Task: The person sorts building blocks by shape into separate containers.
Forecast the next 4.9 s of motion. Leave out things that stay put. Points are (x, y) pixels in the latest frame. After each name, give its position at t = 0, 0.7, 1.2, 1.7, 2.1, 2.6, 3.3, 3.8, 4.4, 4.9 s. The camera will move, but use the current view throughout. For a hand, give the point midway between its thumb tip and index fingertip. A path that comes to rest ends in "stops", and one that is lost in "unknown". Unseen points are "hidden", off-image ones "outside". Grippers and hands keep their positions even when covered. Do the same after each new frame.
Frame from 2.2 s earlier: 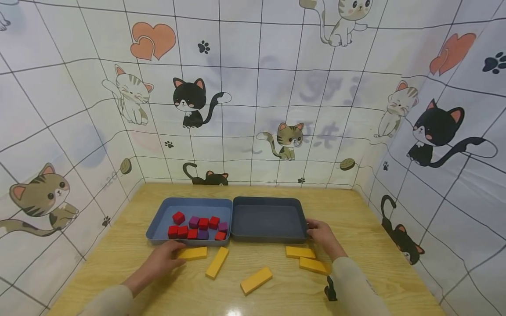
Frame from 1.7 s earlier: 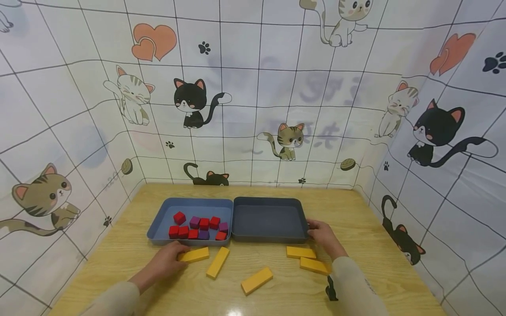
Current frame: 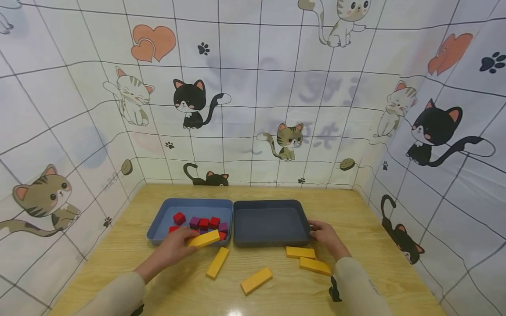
yellow rectangular block: (204, 240) (224, 224) (238, 218) (249, 219) (256, 222) (261, 229) stops
left hand: (202, 245) (223, 229) (238, 222) (249, 222) (254, 224) (259, 231) (258, 228) (253, 225) (239, 235) (230, 246)

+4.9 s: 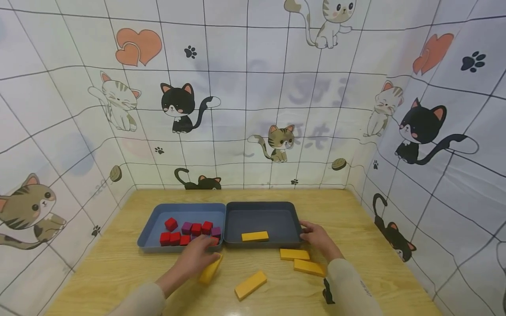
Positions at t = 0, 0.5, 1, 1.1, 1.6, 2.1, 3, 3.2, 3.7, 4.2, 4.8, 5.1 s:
yellow rectangular block: (211, 269) (211, 269) (212, 268) (213, 268) (216, 270) (215, 271) (221, 251) (224, 242) (230, 225) (236, 217) (244, 216) (247, 220)
left hand: (222, 251) (215, 265) (216, 273) (216, 272) (213, 275) (212, 275) (220, 253) (223, 246) (230, 227) (237, 219) (244, 218) (248, 221)

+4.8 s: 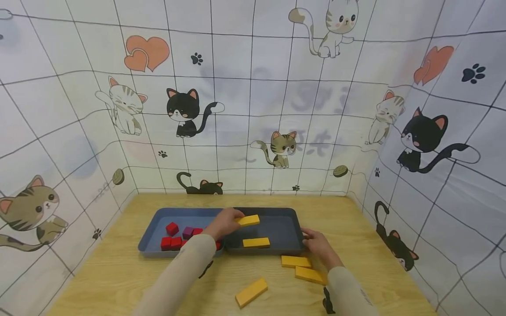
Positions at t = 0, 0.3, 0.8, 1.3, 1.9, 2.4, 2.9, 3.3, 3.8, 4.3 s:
yellow rectangular block: (246, 221) (249, 225) (252, 233) stops
left hand: (246, 223) (249, 226) (251, 228) (249, 226) (245, 227) (243, 240) (245, 262) (248, 278) (255, 294) (249, 294)

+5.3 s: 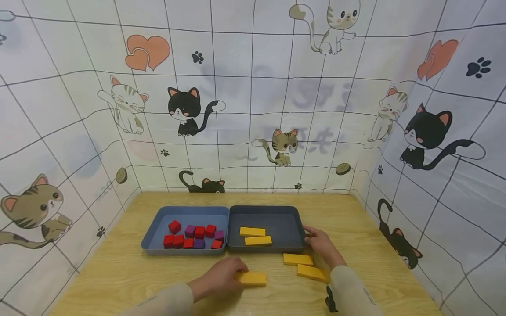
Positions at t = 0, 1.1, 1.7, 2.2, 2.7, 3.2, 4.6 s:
yellow rectangular block: (250, 279) (258, 241) (267, 229) (280, 232) (288, 238) stops
left hand: (248, 281) (256, 244) (265, 232) (279, 234) (286, 238) (283, 236) (244, 224)

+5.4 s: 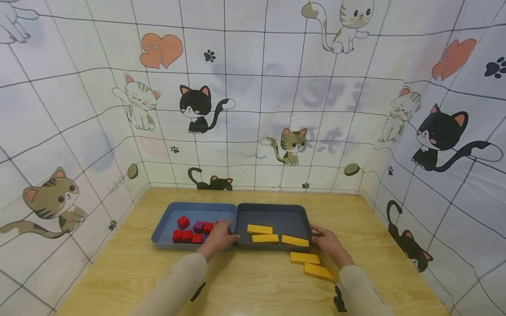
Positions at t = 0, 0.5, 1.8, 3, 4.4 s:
yellow rectangular block: (320, 272) (320, 272) (321, 272) (312, 248) (293, 225)
right hand: (315, 232) (319, 232) (327, 275) (319, 249) (299, 226)

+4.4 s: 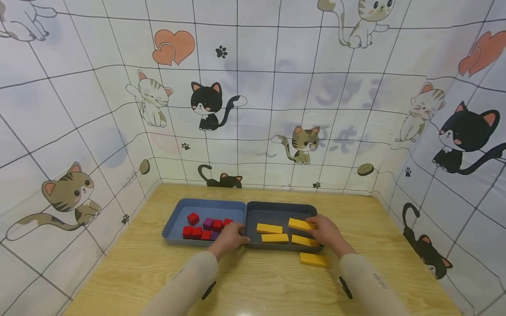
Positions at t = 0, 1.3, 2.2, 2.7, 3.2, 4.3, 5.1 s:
yellow rectangular block: (315, 260) (315, 260) (315, 260) (316, 260) (316, 261) (310, 244) (300, 223)
right hand: (309, 227) (327, 230) (331, 259) (325, 263) (325, 264) (320, 247) (310, 226)

